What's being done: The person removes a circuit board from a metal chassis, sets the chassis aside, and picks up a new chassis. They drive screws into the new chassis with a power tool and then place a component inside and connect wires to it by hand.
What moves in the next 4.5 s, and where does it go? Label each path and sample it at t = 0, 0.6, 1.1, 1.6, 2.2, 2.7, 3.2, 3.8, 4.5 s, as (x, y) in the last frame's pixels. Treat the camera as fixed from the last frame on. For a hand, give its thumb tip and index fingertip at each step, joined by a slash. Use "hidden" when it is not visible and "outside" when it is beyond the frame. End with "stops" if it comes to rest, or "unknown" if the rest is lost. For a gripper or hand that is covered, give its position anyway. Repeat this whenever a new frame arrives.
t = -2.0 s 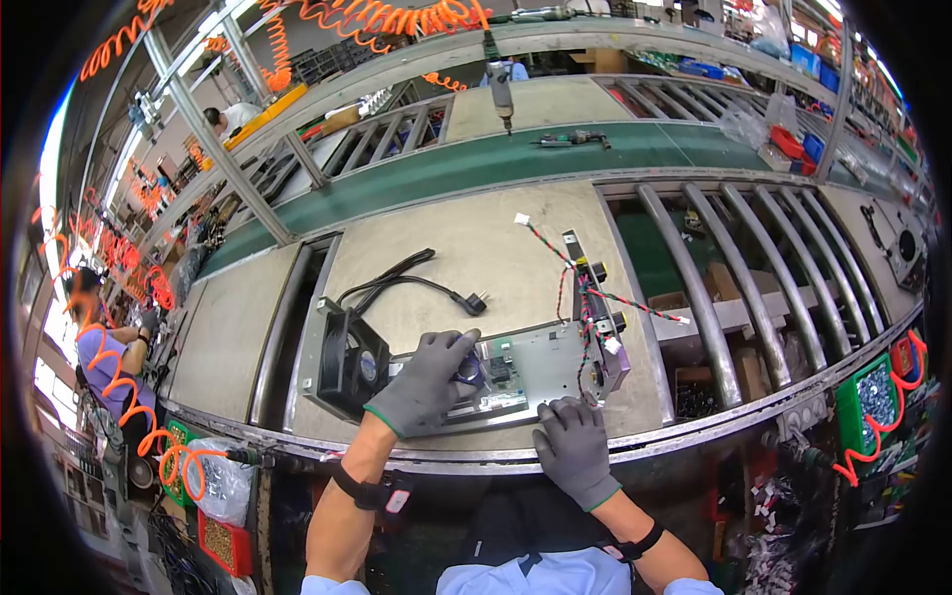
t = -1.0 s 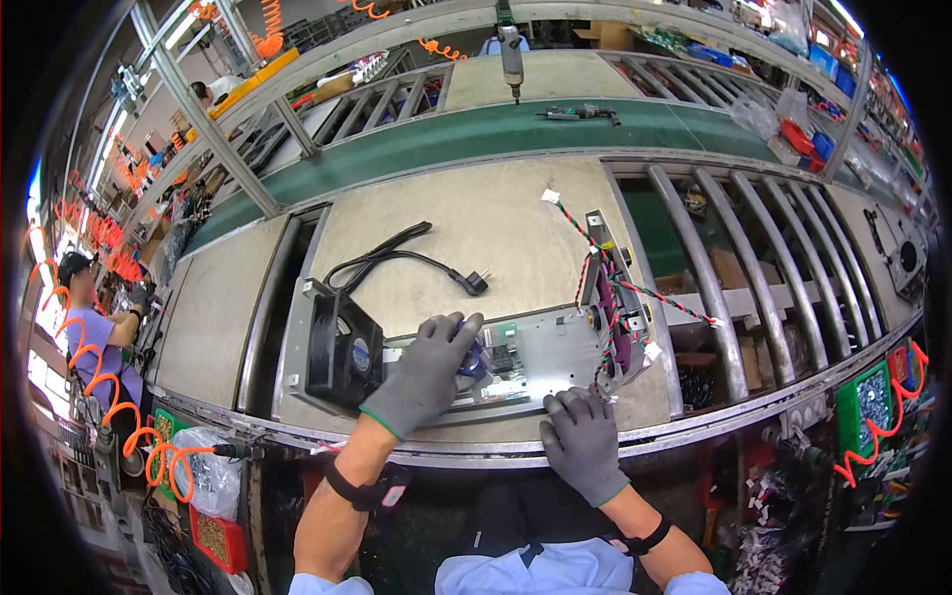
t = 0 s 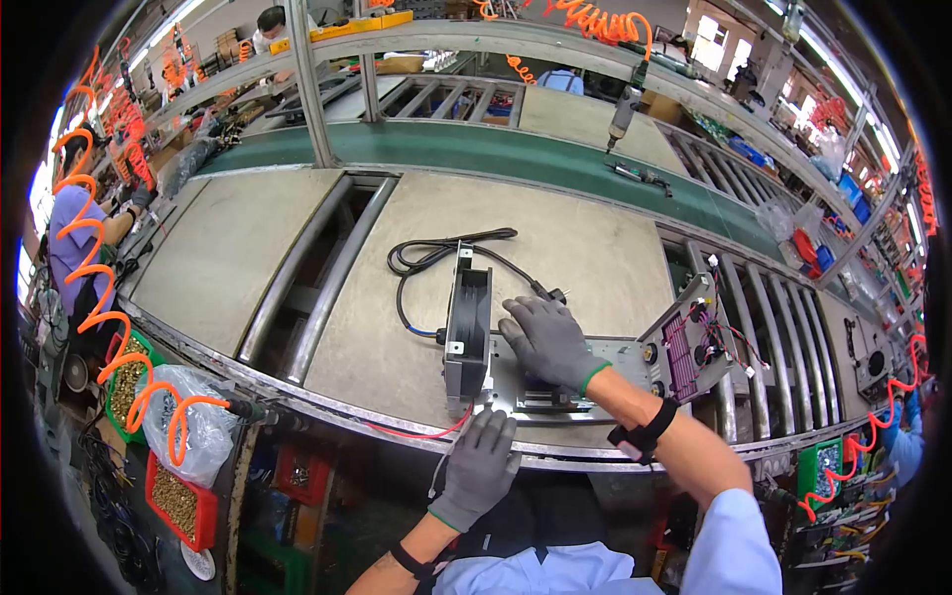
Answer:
pneumatic screwdriver with orange coiled hose: (623, 113) (623, 113) (623, 113) (624, 112) (649, 57) (663, 386) (662, 397) (670, 419) (665, 436)
small white dish of screws: (198, 561) (198, 561) (198, 561) (198, 561) (198, 561) (192, 562) (191, 560) (502, 489) (554, 453)
left hand: (518, 455)/(512, 421) (514, 451)/(511, 420) (513, 439)/(509, 417) (512, 455)/(512, 431) (514, 456)/(506, 418) (202, 562)/(181, 557) (202, 560)/(174, 557) (533, 510)/(514, 468) (581, 475)/(576, 439)
right hand: (507, 326)/(511, 302) (502, 271)/(511, 261) (583, 158)/(599, 160) (604, 113)/(615, 120) (625, 58)/(604, 60) (629, 399)/(642, 358) (624, 403)/(633, 384) (632, 424)/(641, 402) (621, 437)/(634, 415)

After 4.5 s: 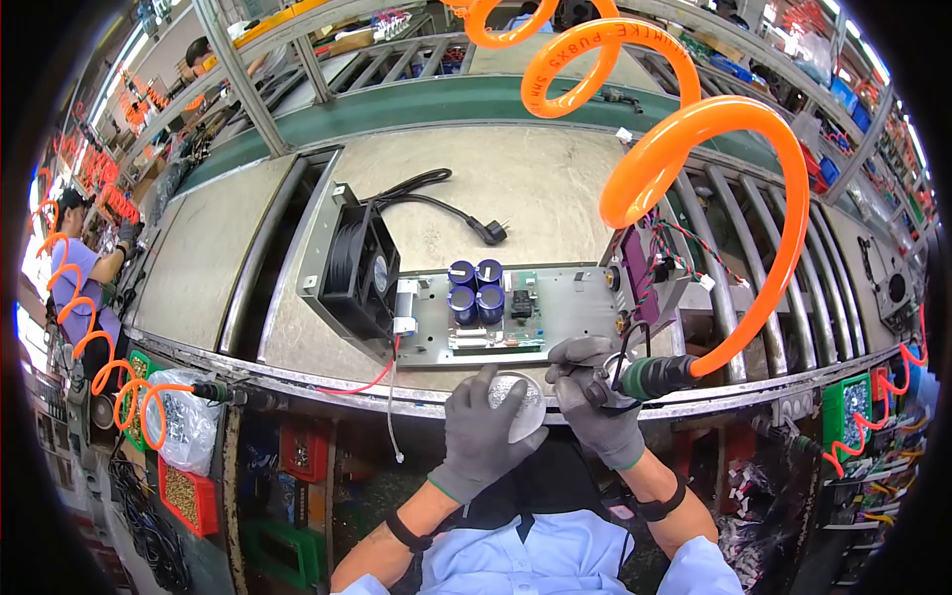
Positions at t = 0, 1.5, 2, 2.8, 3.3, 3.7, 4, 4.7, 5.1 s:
pneumatic screwdriver with orange coiled hose: (613, 381) (573, 370) (554, 353) (580, 285) (568, 270) (589, 278) (576, 270) (539, 336) (525, 336)
small white dish of screws: (513, 405) (490, 403) stops
left hand: (537, 430)/(523, 387) (529, 427)/(511, 391) (526, 426)/(513, 397) (527, 425)/(503, 384) (528, 425)/(497, 381) (528, 427)/(502, 385) stops
right hand: (561, 383)/(567, 354) (525, 374)/(539, 340) (512, 366)/(522, 333) (552, 291)/(564, 257) (533, 284)/(543, 277) (545, 285)/(551, 266) (540, 284)/(546, 259) (499, 345)/(509, 327) (497, 350)/(498, 322)

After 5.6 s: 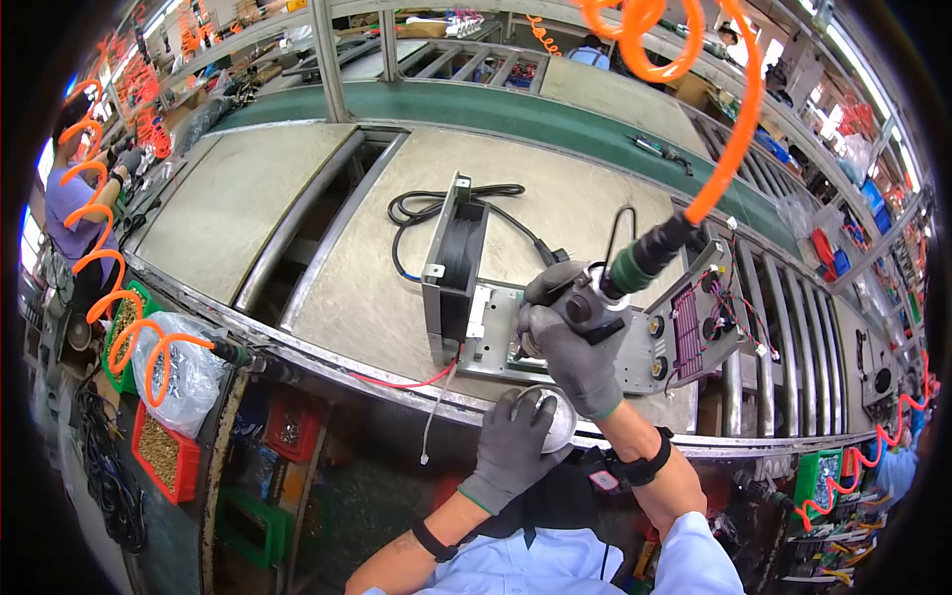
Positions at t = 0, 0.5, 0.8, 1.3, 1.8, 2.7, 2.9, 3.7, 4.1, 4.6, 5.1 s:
pneumatic screwdriver with orange coiled hose: (586, 302) (548, 292) (624, 329) (621, 365) (683, 311) (660, 253) (670, 331) (624, 347) (607, 205) (554, 204) (556, 134)
right hand: (531, 313)/(542, 284) (504, 304)/(510, 291) (558, 336)/(569, 309) (573, 368)/(580, 346) (627, 306)/(640, 292) (621, 250)/(630, 239) (613, 329)/(620, 308) (574, 351)/(586, 330) (567, 207)/(583, 184) (524, 217)/(529, 206) (527, 130)/(537, 120)

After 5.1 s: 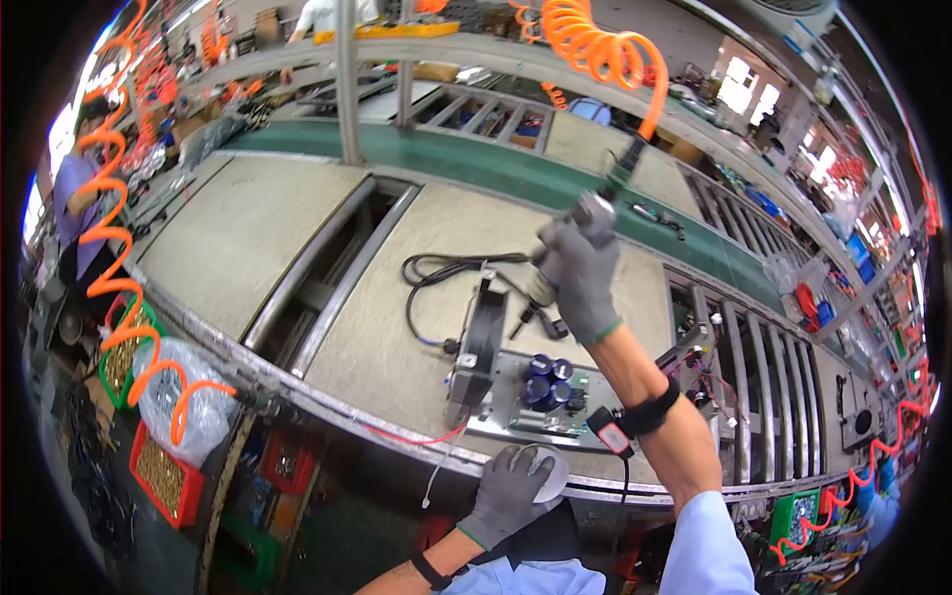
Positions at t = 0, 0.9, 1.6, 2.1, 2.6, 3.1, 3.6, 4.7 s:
pneumatic screwdriver with orange coiled hose: (577, 241) (662, 154) stops
small white dish of screws: (540, 472) hidden (516, 494) (431, 503) (188, 544) (169, 537) stops
left hand: (556, 497)/(551, 462) (558, 492)/(553, 456) (535, 520)/(531, 486) (459, 523)/(438, 494) (209, 545)/(170, 536) (159, 536)/(135, 536) (374, 432)/(372, 409) (122, 318)/(131, 305)
right hand: (551, 230)/(560, 220) (649, 140)/(653, 142) (606, 194)/(608, 187) (595, 221)/(599, 207) (589, 522)/(584, 499) (578, 457)/(580, 440) (510, 354)/(503, 344) (668, 566)/(653, 542)

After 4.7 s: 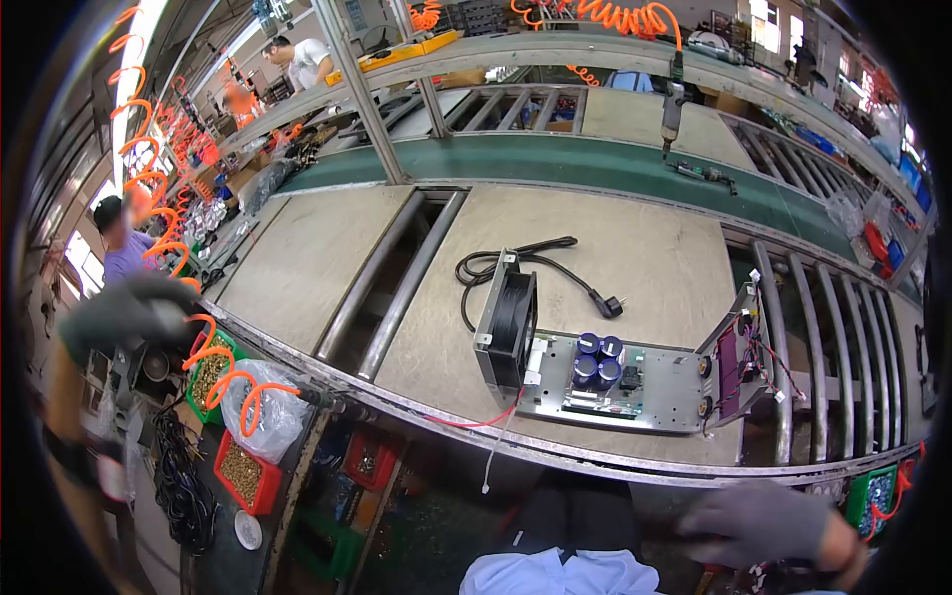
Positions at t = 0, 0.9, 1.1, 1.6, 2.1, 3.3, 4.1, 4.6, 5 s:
black power cord with plug and coloured wire ends: (504, 259) (504, 259) (504, 259) (491, 260) (504, 270) (513, 270) (500, 284) (487, 293) (488, 289)
left hand: (188, 334)/(196, 327) (414, 236)/(418, 245) (427, 286)/(423, 281) (487, 342)/(486, 331) (493, 342)/(502, 330) (520, 349)/(527, 330) (520, 354)/(515, 344) (525, 350)/(526, 337) (532, 353)/(535, 336)
right hand: (694, 562)/(683, 532) outside outside (553, 446)/(554, 440) (565, 337)/(562, 335) (592, 329)/(598, 329) (598, 333)/(600, 333) (597, 332)/(603, 333) (608, 317)/(609, 324)

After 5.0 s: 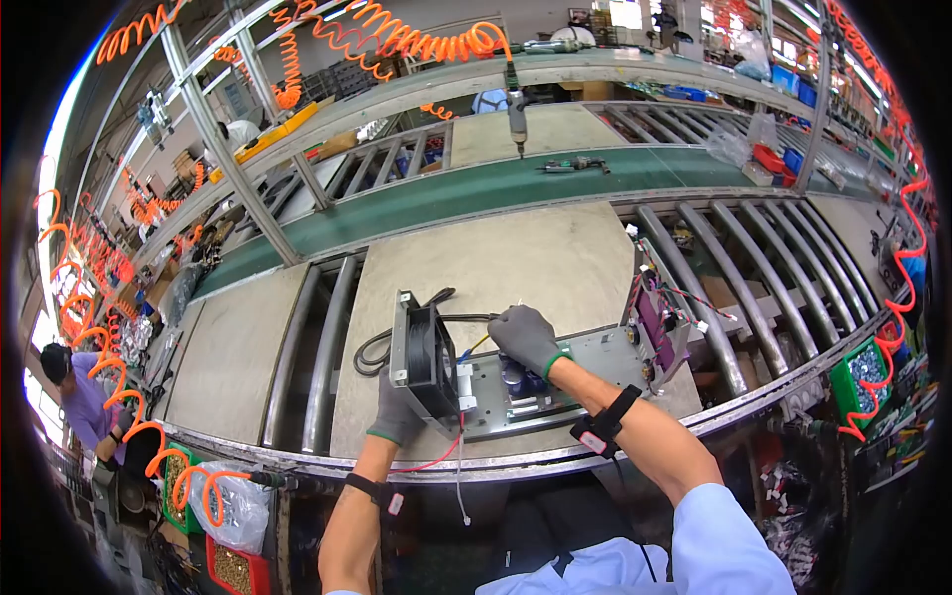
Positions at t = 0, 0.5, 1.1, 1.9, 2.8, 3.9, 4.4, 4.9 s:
black power cord with plug and coloured wire ends: (387, 338) (457, 321) (396, 355) (397, 359) (396, 366) (400, 354) stops
left hand: (437, 382)/(434, 366) (430, 379)/(423, 362) (475, 456)/(472, 441) (499, 457)/(494, 461) (524, 431)/(531, 440) (506, 426)/(505, 404) stops
right hand: (494, 327)/(500, 333) (551, 278)/(543, 293) (517, 447)/(522, 451) (496, 328)/(504, 323) (529, 456)/(535, 458) (540, 399)/(534, 392) (539, 402)/(536, 395) (534, 405)/(533, 400)

